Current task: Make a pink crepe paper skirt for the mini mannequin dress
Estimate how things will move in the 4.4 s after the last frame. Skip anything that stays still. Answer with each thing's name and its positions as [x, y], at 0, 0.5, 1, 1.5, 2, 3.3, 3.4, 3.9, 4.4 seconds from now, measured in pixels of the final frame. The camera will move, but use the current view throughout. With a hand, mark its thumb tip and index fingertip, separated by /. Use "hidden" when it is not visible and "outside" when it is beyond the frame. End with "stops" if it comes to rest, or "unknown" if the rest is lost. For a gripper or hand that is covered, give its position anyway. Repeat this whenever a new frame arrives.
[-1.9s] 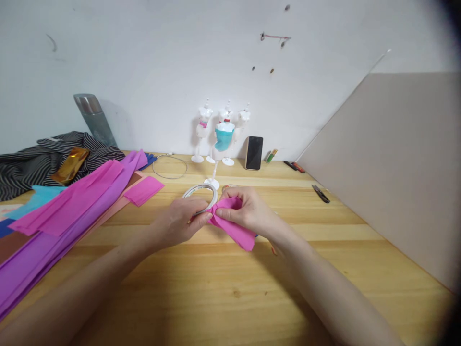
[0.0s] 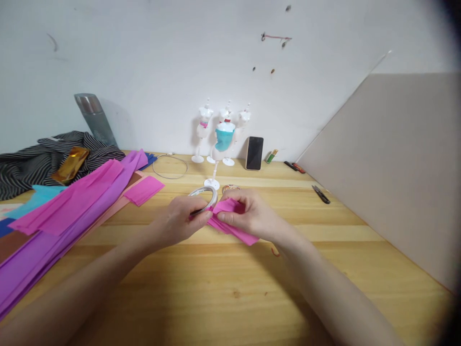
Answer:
pleated pink crepe paper skirt: [230, 224] [232, 224] [230, 222] [229, 221] [214, 225] [224, 236] stops
right hand: [216, 215]/[219, 218] [210, 211]/[221, 214] [210, 209]/[222, 212] [208, 208]/[214, 207] [209, 200]/[209, 206] [210, 212]/[222, 217] [211, 212]/[221, 217] [211, 216]/[213, 220] [212, 211]/[215, 216]

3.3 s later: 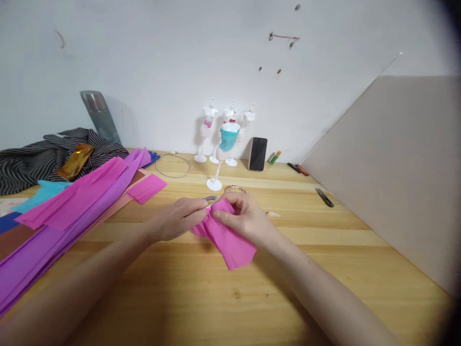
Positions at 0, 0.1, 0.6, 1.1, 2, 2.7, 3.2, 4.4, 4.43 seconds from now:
pleated pink crepe paper skirt: [227, 236] [227, 236] [229, 236] [229, 235] [228, 230] [226, 229] stops
right hand: [213, 212]/[225, 217] [214, 212]/[224, 218] [214, 216]/[216, 220] [215, 211]/[219, 216] [210, 211]/[227, 210] [217, 209]/[226, 214] [214, 207]/[222, 217] [216, 205]/[221, 208] [217, 204]/[221, 208]

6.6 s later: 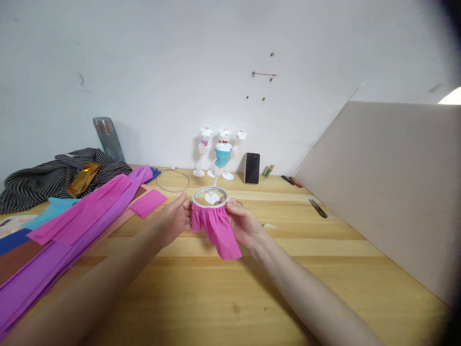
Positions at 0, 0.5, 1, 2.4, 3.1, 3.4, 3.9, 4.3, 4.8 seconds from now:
pleated pink crepe paper skirt: [217, 228] [223, 240] [215, 248] [204, 274] [200, 247] [201, 239] stops
white double-sided tape roll: [210, 198] [213, 206] [203, 214] [195, 235] [199, 217] [203, 210] [205, 210] stops
left hand: [190, 191]/[203, 208] [206, 214]/[211, 224] [199, 216]/[185, 231] [189, 209]/[191, 221] [164, 197]/[163, 202] [191, 204]/[191, 211] [198, 207]/[192, 218] [200, 212]/[194, 215] [199, 217]/[191, 214]
right hand: [224, 206]/[223, 203] [223, 215]/[223, 211] [214, 216]/[213, 217] [211, 230]/[198, 238] [214, 219]/[202, 217] [220, 214]/[207, 209] [220, 212]/[210, 205] stops

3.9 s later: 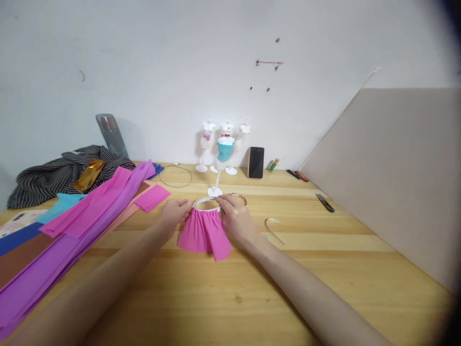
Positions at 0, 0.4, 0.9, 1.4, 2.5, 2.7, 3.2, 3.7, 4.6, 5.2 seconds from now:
left hand: [201, 202]/[195, 212] [203, 206]/[196, 209] [202, 211]/[194, 208] [201, 210]/[194, 203] [197, 214]/[198, 211] [196, 217]/[197, 216] [196, 216]/[198, 210] [195, 219]/[194, 216] [194, 212]/[189, 214] [194, 216]/[187, 218]

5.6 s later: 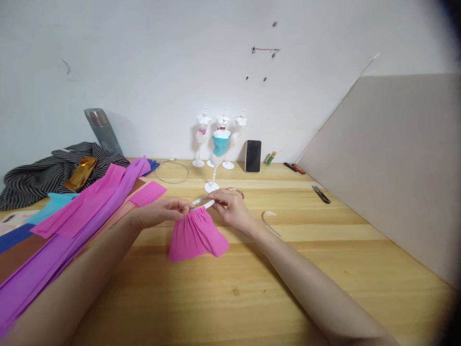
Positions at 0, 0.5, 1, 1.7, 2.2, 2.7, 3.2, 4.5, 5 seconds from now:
pleated pink crepe paper skirt: [197, 235] [195, 231] [199, 227] [205, 230] [203, 228] [204, 227] [205, 228] [209, 229] [209, 229]
white double-sided tape roll: [202, 204] [210, 197] [209, 189] [214, 188] stops
blue thread snips: hidden [241, 227] [230, 219] [225, 202] [223, 200] [221, 199] [222, 197] [221, 207] [221, 208]
right hand: [215, 202]/[206, 200] [241, 233]/[241, 224] [229, 213]/[233, 211] [226, 208]/[236, 211] [223, 205]/[232, 210] [219, 204]/[229, 209] [224, 202]/[232, 207] [214, 196]/[219, 210] [214, 196]/[219, 210]

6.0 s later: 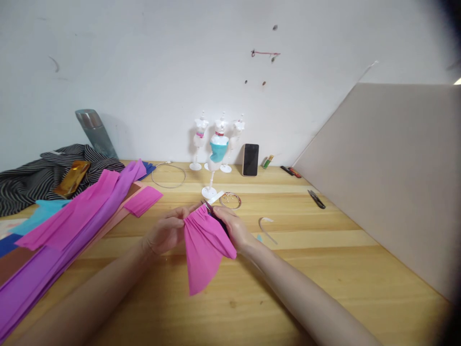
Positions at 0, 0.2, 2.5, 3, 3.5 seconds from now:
pleated pink crepe paper skirt: [206, 245] [207, 245] [207, 242] [197, 236] [174, 239]
white double-sided tape roll: [212, 198] [213, 199] [211, 198] [203, 198] [188, 206]
blue thread snips: [216, 216] [215, 214] [216, 215] [217, 217] [214, 243]
left hand: [187, 224]/[183, 225] [186, 225]/[182, 225] [186, 223]/[183, 224] [178, 219]/[176, 218] [162, 223]/[163, 221]
right hand: [212, 208]/[217, 220] [212, 209]/[215, 221] [209, 207]/[209, 216] [209, 207]/[213, 221] [212, 228]/[206, 226]

